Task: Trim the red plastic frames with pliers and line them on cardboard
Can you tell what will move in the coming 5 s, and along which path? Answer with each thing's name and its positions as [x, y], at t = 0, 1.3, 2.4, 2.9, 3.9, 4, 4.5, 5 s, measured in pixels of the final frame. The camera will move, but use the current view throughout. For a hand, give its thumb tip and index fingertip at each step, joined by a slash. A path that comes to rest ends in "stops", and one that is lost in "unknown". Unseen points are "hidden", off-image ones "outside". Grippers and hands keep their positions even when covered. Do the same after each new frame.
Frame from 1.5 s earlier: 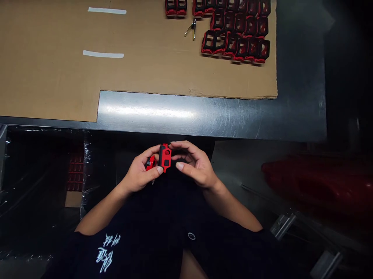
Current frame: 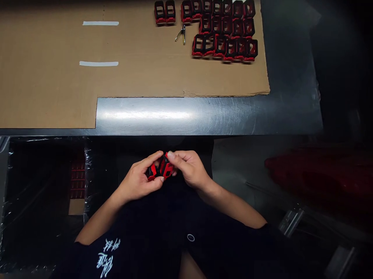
red and black plastic frame: [166, 167] [160, 161] [155, 162] [160, 163] [163, 166] [161, 166] [161, 162] [163, 161]
left hand: [161, 177]/[164, 152] [167, 177]/[155, 145] [160, 167]/[146, 151] [164, 172]/[153, 150] [173, 185]/[144, 144] [173, 184]/[143, 144] [171, 178]/[151, 146] [162, 175]/[155, 151]
right hand: [169, 154]/[168, 167] [164, 175]/[161, 173] [163, 176]/[157, 162] [162, 176]/[162, 155] [169, 165]/[157, 155] [168, 164]/[158, 155] [169, 164]/[160, 162] [163, 172]/[163, 158]

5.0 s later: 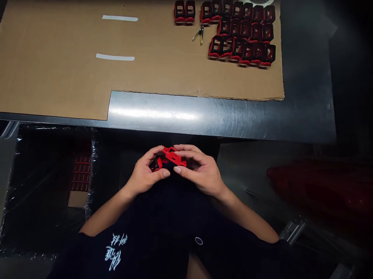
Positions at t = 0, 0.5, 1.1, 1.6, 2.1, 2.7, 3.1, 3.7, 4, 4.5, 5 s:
red and black plastic frame: [173, 157] [170, 161] [168, 162] [165, 160] [143, 138] [147, 113] [142, 117] [177, 168] [175, 170] [177, 178] [178, 179]
red and black plastic frame: [159, 164] [155, 163] [152, 164] [154, 162] hidden hidden hidden [164, 172] [163, 173] [165, 179] [165, 181]
small metal pliers with yellow grips: [199, 34] [199, 34] [199, 34] [199, 34] [199, 34] [179, 50] [183, 58] [193, 169] [194, 174] [195, 181] [192, 186]
left hand: [171, 172]/[165, 148] [168, 167]/[164, 151] [165, 167]/[162, 152] [164, 164]/[159, 146] [142, 136]/[139, 123] [150, 112]/[145, 102] [147, 118]/[138, 103] [178, 183]/[173, 146] [182, 186]/[175, 148] [180, 192]/[177, 159] [179, 192]/[179, 161]
right hand: [174, 168]/[173, 154] [174, 173]/[174, 152] [172, 175]/[174, 155] [165, 177]/[170, 157] [209, 104]/[205, 102] [177, 54]/[184, 51] [186, 66]/[187, 64] [187, 175]/[184, 176] [183, 175]/[183, 178] [193, 189]/[192, 189] [188, 196]/[188, 195]

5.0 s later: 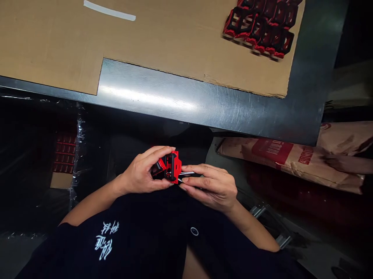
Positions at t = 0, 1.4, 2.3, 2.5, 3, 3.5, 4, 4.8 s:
red and black plastic frame: [174, 167] [167, 156] [153, 56] stops
red and black plastic frame: [159, 167] [155, 158] [159, 126] [162, 134] [175, 146] [173, 152] [174, 156] [175, 156]
small metal pliers with yellow grips: [186, 174] [185, 158] [178, 137] [180, 144] [185, 131] [189, 161] [185, 166] [185, 167]
left hand: [172, 180]/[177, 148] [170, 174]/[166, 141] [155, 118]/[161, 115] [158, 126]/[161, 121] [174, 164]/[176, 127] [174, 176]/[175, 136] [174, 177]/[176, 139] [173, 181]/[176, 140]
right hand: [182, 184]/[183, 183] [188, 165]/[190, 160] [182, 144]/[181, 143] [185, 147]/[184, 147] [193, 132]/[183, 134] [189, 166]/[189, 166] [180, 175]/[180, 173] [180, 176]/[179, 174]

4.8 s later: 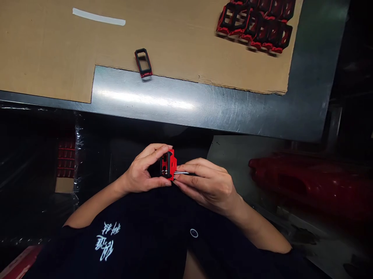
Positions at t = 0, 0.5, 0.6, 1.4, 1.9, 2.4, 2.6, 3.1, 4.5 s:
red and black plastic frame: [168, 164] [165, 163] [162, 160] hidden hidden [126, 30] stops
small metal pliers with yellow grips: [181, 173] [175, 174] [175, 168] [218, 97] [215, 94] [247, 103] [243, 104] [261, 106] hidden
red and black plastic frame: [226, 19] [226, 19] [226, 19] [226, 19] [226, 19] [226, 19] [217, 26] [202, 52] outside
red and black plastic frame: [239, 22] [239, 22] [239, 22] [239, 22] [239, 22] [239, 22] [228, 32] [207, 51] hidden
left hand: [171, 186]/[171, 146] [167, 185]/[165, 146] [165, 181]/[160, 143] [162, 79]/[161, 55] [135, 59]/[140, 31] [223, 47]/[227, 10] [238, 44]/[227, 32] [213, 62]/[202, 56] outside
right hand: [177, 181]/[176, 179] [175, 181]/[176, 183] [178, 171]/[181, 172] [215, 99]/[215, 102] [215, 97]/[213, 99] [244, 106]/[242, 109] [243, 108]/[238, 111] [264, 111]/[258, 113] unknown

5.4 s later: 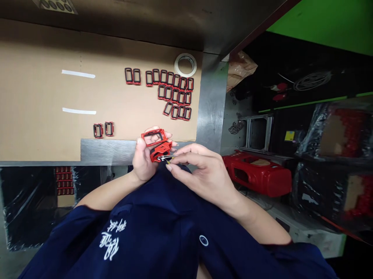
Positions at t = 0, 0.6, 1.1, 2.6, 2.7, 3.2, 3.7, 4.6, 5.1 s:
small metal pliers with yellow grips: [166, 158] [177, 167] [177, 165] [164, 156] [165, 157] [166, 155] [174, 150] [165, 175] [182, 164]
red and black plastic frame: [154, 137] [143, 156] [142, 153] [138, 135] [138, 135] [135, 129] [123, 128] stops
red and black plastic frame: [161, 151] [159, 159] [157, 156] [149, 143] [148, 143] [144, 134] [145, 132] [168, 159] [174, 158]
left hand: [138, 131]/[158, 130] [134, 176]/[144, 141] [136, 173]/[141, 141] [122, 135]/[145, 132] [122, 133]/[146, 131] [136, 134]/[139, 121] [150, 146]/[140, 123] [160, 144]/[172, 162] [179, 178]/[176, 143]
right hand: [172, 164]/[171, 163] [170, 174]/[171, 176] [168, 172]/[168, 173] [169, 162]/[169, 164] [169, 161]/[171, 164] [171, 160]/[174, 160] [178, 156]/[179, 156] [169, 181]/[170, 178] [191, 167]/[188, 165]

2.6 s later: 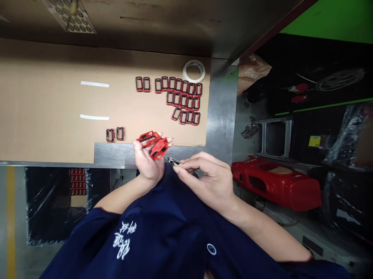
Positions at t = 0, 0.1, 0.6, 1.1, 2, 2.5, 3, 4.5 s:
small metal pliers with yellow grips: [174, 161] [174, 162] [175, 160] [184, 155] [174, 180] [192, 170] [202, 181] [193, 186]
red and black plastic frame: [148, 139] [148, 140] [145, 134] [133, 133] stops
red and black plastic frame: [159, 148] [157, 148] [153, 139] [154, 136] [177, 164] [183, 163] [187, 172] [185, 177]
left hand: [133, 140]/[155, 137] [133, 138]/[155, 136] [145, 139]/[149, 126] [159, 151]/[150, 128] [169, 149]/[181, 167] [188, 184]/[186, 149] [185, 192]/[187, 155] [186, 199]/[189, 160]
right hand: [179, 167]/[178, 170] [179, 166]/[180, 169] [180, 165]/[183, 165] [187, 161]/[188, 162] [179, 186]/[180, 183] [201, 173]/[198, 171] [195, 188]/[196, 189] [194, 193]/[192, 194]

